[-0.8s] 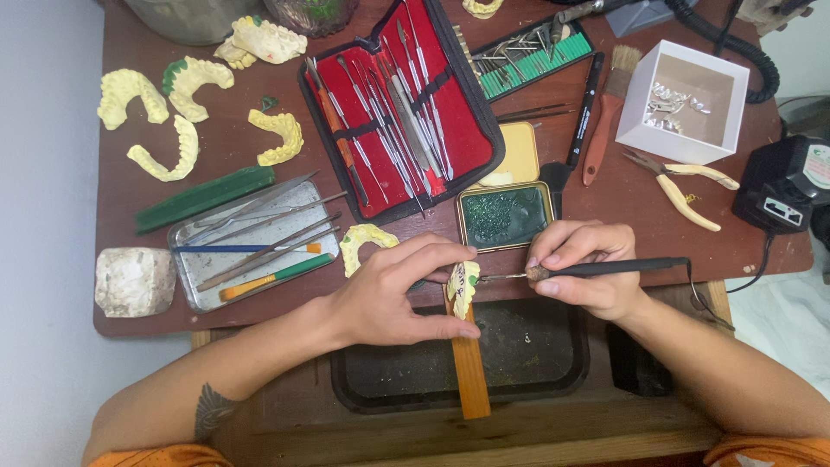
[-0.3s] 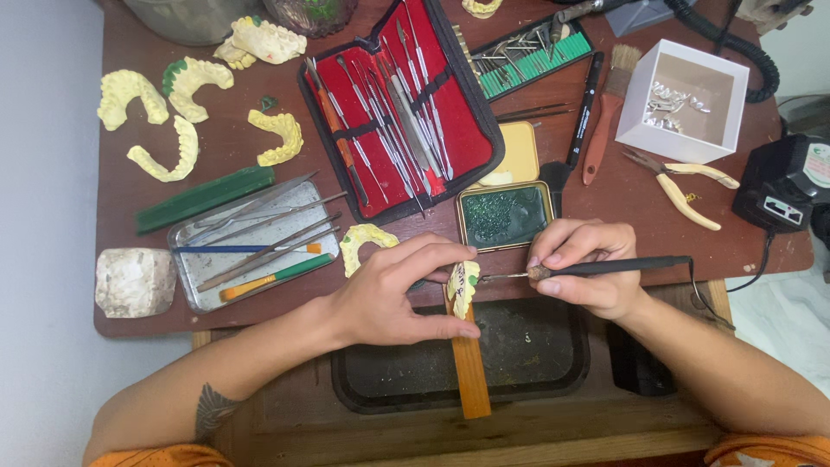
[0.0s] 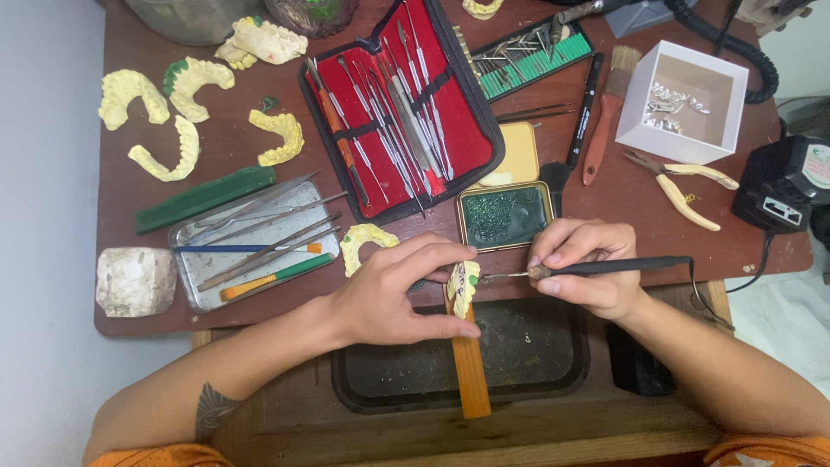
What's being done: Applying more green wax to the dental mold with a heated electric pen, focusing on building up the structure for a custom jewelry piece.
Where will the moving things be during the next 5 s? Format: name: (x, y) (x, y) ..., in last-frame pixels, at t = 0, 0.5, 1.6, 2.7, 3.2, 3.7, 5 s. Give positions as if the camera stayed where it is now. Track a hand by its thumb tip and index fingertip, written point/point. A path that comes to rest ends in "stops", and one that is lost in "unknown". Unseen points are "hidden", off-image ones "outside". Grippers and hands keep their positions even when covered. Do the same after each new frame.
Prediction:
black corded electric wax pen: (599, 267) (597, 267) (600, 266) (638, 244) (632, 245) stops
right hand: (541, 290)/(552, 270) (539, 291)/(549, 271) (540, 289)/(550, 269) (543, 230)/(560, 225) (540, 228)/(554, 228) stops

